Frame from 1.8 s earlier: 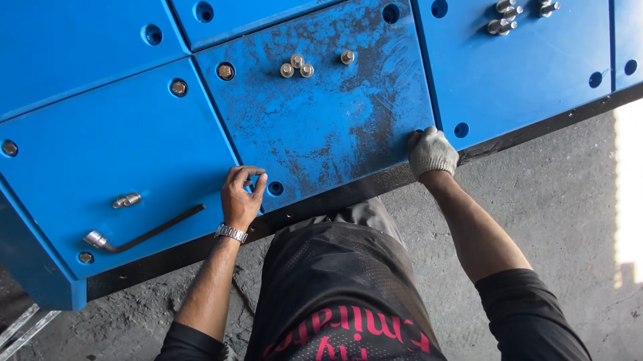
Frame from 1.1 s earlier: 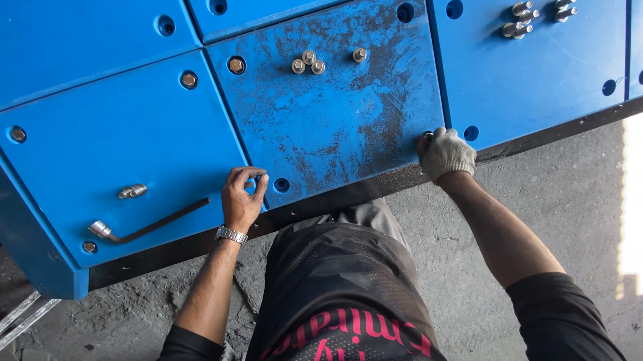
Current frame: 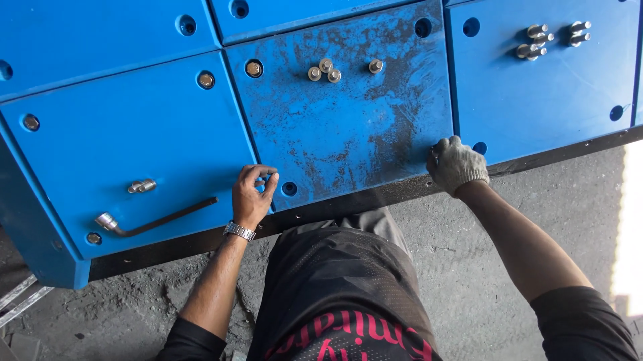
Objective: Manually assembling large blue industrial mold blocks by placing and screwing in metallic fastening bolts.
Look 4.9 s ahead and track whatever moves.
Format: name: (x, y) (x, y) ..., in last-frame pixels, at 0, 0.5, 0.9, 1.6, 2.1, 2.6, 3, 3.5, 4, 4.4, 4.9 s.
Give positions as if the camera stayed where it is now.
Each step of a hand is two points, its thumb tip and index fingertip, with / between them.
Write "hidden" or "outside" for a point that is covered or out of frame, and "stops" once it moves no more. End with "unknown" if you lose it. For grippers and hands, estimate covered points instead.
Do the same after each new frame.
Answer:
silver hex bolt: (314, 73) (314, 73) (314, 73) (314, 73) (329, 54) (310, 122) (309, 143) (296, 154) (289, 163) stops
silver hex bolt: (376, 66) (376, 66) (376, 66) (376, 66) (376, 66) (401, 63) (436, 26) hidden hidden hidden hidden
left hand: (278, 175)/(275, 172) (280, 173)/(277, 171) (279, 174)/(276, 172) (299, 151)/(294, 150) (326, 71)/(319, 54) (316, 131)/(305, 127) (313, 157)/(305, 147) (302, 164)/(294, 154) (294, 171)/(287, 163) stops
right hand: (429, 151)/(446, 152) (429, 147)/(447, 152) (431, 143)/(450, 148) (431, 149)/(451, 143) (430, 125)/(443, 132) (395, 60)/(399, 53) (444, 30)/(440, 9) (433, 23)/(435, 5) (434, 19)/(437, 4) (429, 15)/outside (422, 5)/outside

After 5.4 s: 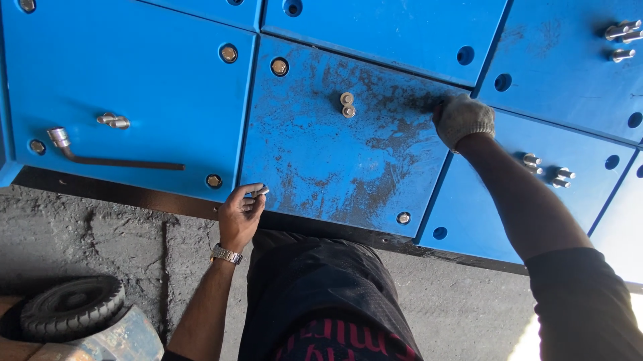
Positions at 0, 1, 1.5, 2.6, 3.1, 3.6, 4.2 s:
silver hex bolt: (258, 193) (251, 193) (254, 189) (263, 180) (263, 183) (262, 186) (264, 188)
right hand: (434, 106)/(452, 111) (442, 102)/(457, 111) (441, 105)/(457, 98) (445, 95)/(457, 121) (443, 123)/(453, 134) (455, 114)/(461, 94) (444, 109)/(458, 102)

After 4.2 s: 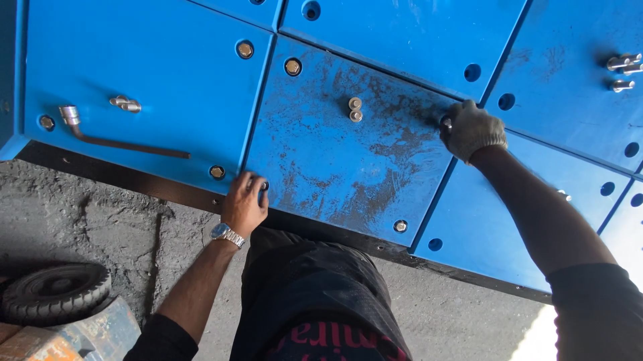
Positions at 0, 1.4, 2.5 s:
right hand: (442, 124)/(456, 118) (436, 112)/(454, 105) (435, 113)/(452, 108)

